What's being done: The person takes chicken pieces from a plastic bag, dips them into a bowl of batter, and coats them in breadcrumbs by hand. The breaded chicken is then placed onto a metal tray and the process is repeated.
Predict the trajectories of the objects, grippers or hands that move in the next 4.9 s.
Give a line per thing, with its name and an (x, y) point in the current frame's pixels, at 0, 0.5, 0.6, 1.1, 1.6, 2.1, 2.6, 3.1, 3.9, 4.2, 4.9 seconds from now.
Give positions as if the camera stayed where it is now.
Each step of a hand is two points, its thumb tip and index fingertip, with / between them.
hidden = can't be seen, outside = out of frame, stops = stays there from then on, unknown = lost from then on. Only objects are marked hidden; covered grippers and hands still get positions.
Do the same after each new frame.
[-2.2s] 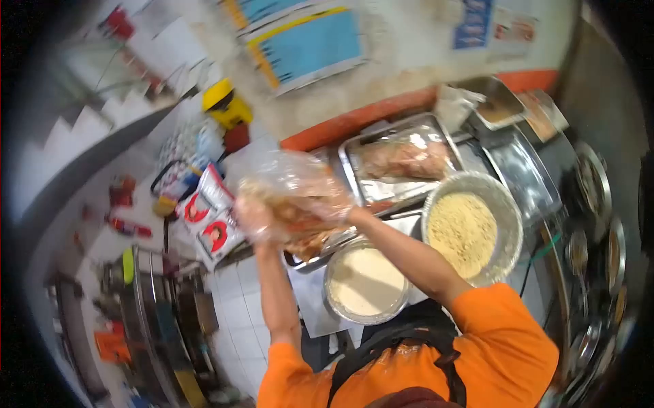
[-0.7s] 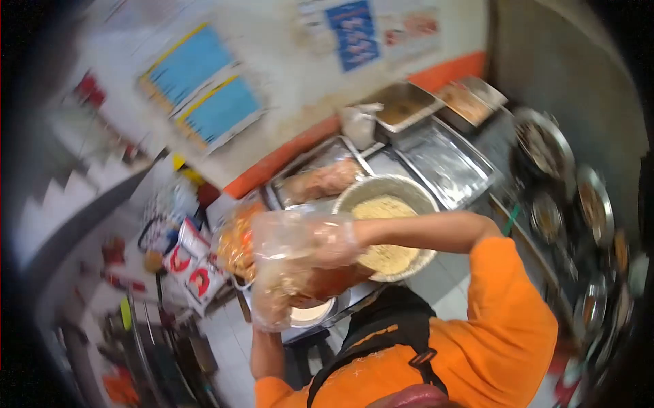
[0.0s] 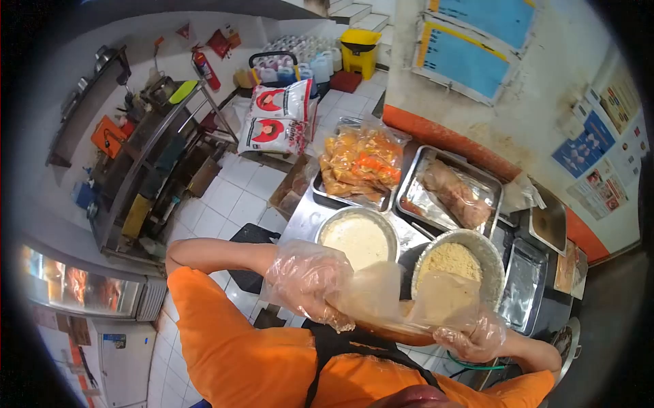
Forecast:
clear plastic bag of marinated chicken: (393, 306) (379, 147) (365, 152) (358, 162) (357, 156) stops
chicken piece: hidden hidden hidden hidden hidden hidden (424, 203) (399, 260) (358, 255) (349, 245) (371, 247)
large metal bowl of breadcrumbs: (458, 271) (458, 271) (458, 271) (458, 284) stops
left hand: (342, 326)/(348, 308) (366, 147)/(360, 146) (371, 149)/(366, 146) (364, 149)/(370, 148) (366, 141)/(369, 138) (357, 118)/(360, 115) (423, 179)/(427, 173) (393, 265)/(389, 253) (361, 258)/(359, 253) (354, 245)/(350, 241) (377, 246)/(371, 238)
right hand: (440, 336)/(430, 334) (436, 166)/(436, 155) (432, 196)/(430, 190) (458, 321)/(457, 318) (461, 333)/(461, 329) (482, 311)/(483, 304) (442, 246)/(458, 222) (397, 268)/(399, 255) (452, 302)/(472, 276) (434, 291)/(448, 254) (437, 283)/(441, 265)

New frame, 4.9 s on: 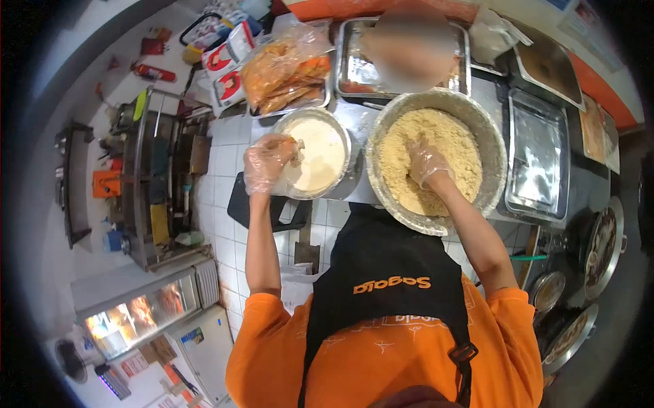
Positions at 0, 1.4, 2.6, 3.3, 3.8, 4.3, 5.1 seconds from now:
chicken piece: (291, 150) hidden hidden hidden hidden (515, 137) (522, 162)
left hand: (296, 146)/(289, 140) (406, 179)/(404, 164) (396, 162)/(400, 134) (414, 166)/(426, 142) (362, 160)/(387, 128) (285, 218)/(279, 189) (243, 274)/(232, 262)
right hand: (415, 164)/(415, 140) (433, 164)/(428, 142) (422, 185)/(430, 176) (438, 152)/(442, 156) (415, 145)/(428, 140) (529, 137)/(525, 129) (549, 160)/(554, 147)

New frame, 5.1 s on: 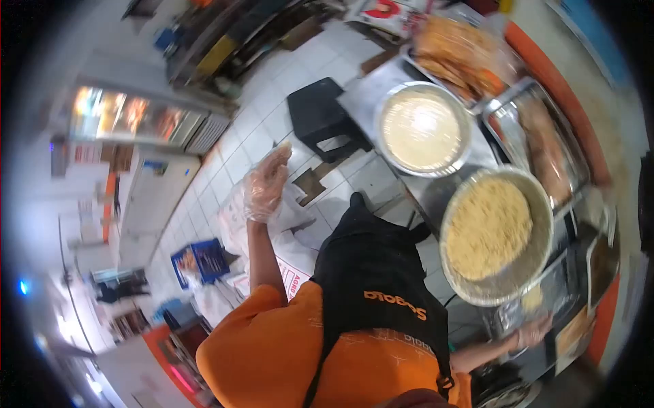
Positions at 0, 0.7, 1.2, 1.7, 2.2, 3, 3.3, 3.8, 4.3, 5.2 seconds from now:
large white plastic bag: hidden hidden hidden (558, 42) (558, 42) (558, 42) (558, 42) (558, 42) (557, 77) (551, 67)
left hand: (285, 170)/(285, 150) (208, 196)/(210, 191) (183, 191)/(183, 183) (174, 96)/(172, 92) (213, 26)/(217, 24) outside outside outside outside outside
right hand: (547, 316)/(556, 313) (362, 106)/(368, 106) (309, 96)/(322, 89) (339, 218)/(340, 220) (315, 89)/(322, 91) (298, 94)/(296, 96) (368, 53)/(365, 56) outside (561, 91)/(561, 97) (549, 65)/(550, 72)

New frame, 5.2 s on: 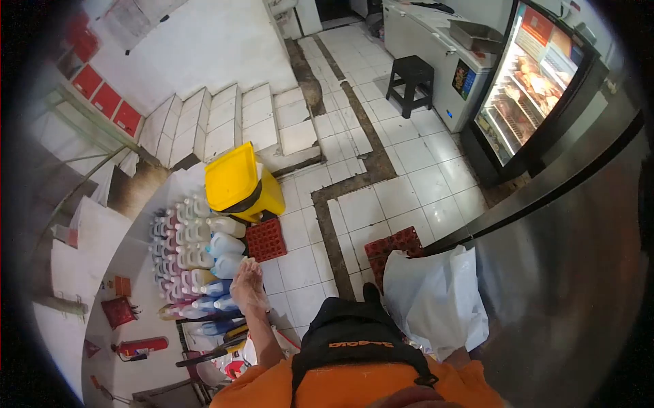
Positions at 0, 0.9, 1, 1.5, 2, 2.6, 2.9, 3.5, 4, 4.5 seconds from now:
large white plastic bag: (434, 301) (447, 308) (446, 305) (445, 307) (437, 305) (435, 301) (432, 299) (429, 377) stops
blue plastic bag of breadcrumbs: hidden (470, 333) (472, 336) (482, 336) (477, 327) (476, 339) (473, 337) (508, 327) (460, 334) (353, 403)
left hand: (243, 270)/(244, 260) (459, 298)/(486, 288) (455, 296)/(469, 290) (436, 291)/(443, 284) (459, 312)/(480, 309) (473, 317)/(475, 310) (449, 309)/(450, 304) (471, 321)/(495, 299) (424, 314)/(439, 310) (351, 390)/(377, 376)
right hand: (444, 330)/(449, 329) (455, 345)/(466, 344) (455, 347)/(464, 347) (475, 356)/(480, 358) (474, 344)/(479, 343) (472, 358)/(468, 358) (478, 361)/(476, 358) (519, 363)/(528, 362) (459, 400)/(508, 374) outside

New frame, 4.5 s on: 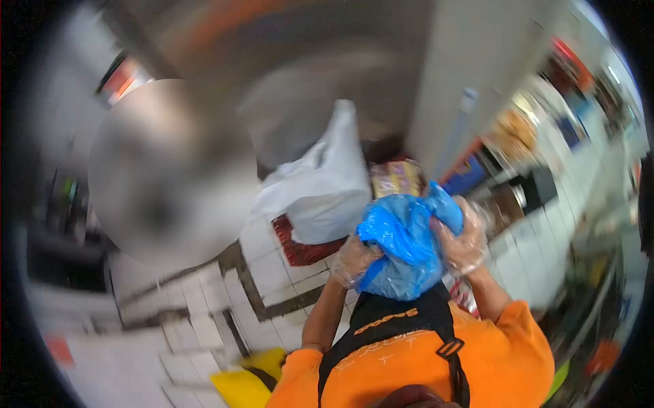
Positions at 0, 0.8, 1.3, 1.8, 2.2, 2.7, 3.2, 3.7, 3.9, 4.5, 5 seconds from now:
blue plastic bag of breadcrumbs: (405, 243) (572, 269) (584, 269) (614, 227) (625, 210) (617, 168) (601, 126) (582, 84) (569, 68) (524, 31) (498, 24)
left hand: (390, 250)/(382, 228) (578, 237)/(579, 228) (597, 240)/(592, 247) (622, 226)/(617, 229) (629, 206)/(627, 201) (615, 168)/(613, 168) (606, 129)/(603, 129) (586, 88)/(583, 86) (574, 72)/(572, 73) (542, 47)/(542, 46) (502, 18)/(501, 19)
right hand: (427, 225)/(441, 205) (576, 293)/(574, 294) (586, 283)/(585, 288) (613, 244)/(616, 243) (626, 216)/(626, 216) (619, 168)/(619, 163) (605, 131)/(605, 129) (584, 86)/(583, 81) (570, 68)/(568, 64) (520, 23)/(515, 20) (479, 19)/(480, 31)

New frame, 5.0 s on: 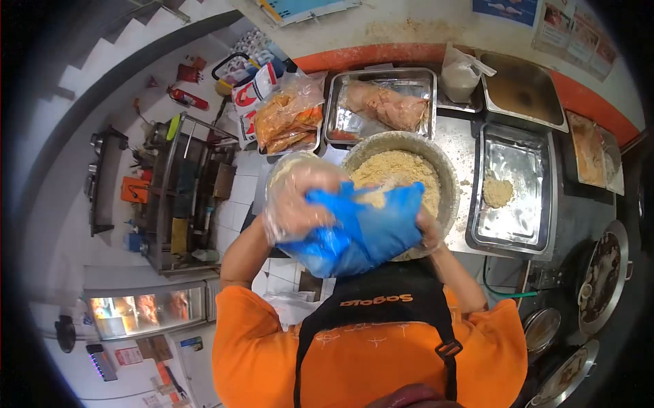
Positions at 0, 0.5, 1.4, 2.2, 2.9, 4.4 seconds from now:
blue plastic bag of breadcrumbs: (353, 230) (366, 214) (380, 213) (384, 198) (383, 201) (379, 187)
left hand: (336, 236)/(332, 219) (401, 148)/(388, 147) (336, 219)/(353, 213) (369, 142)/(355, 147) (352, 194)/(349, 172) (349, 213)/(346, 185)
right hand: (421, 214)/(394, 188) (411, 205)/(378, 206) (403, 200)/(379, 202) (422, 191)/(392, 198) (411, 195)/(386, 201) (440, 169)/(432, 164)

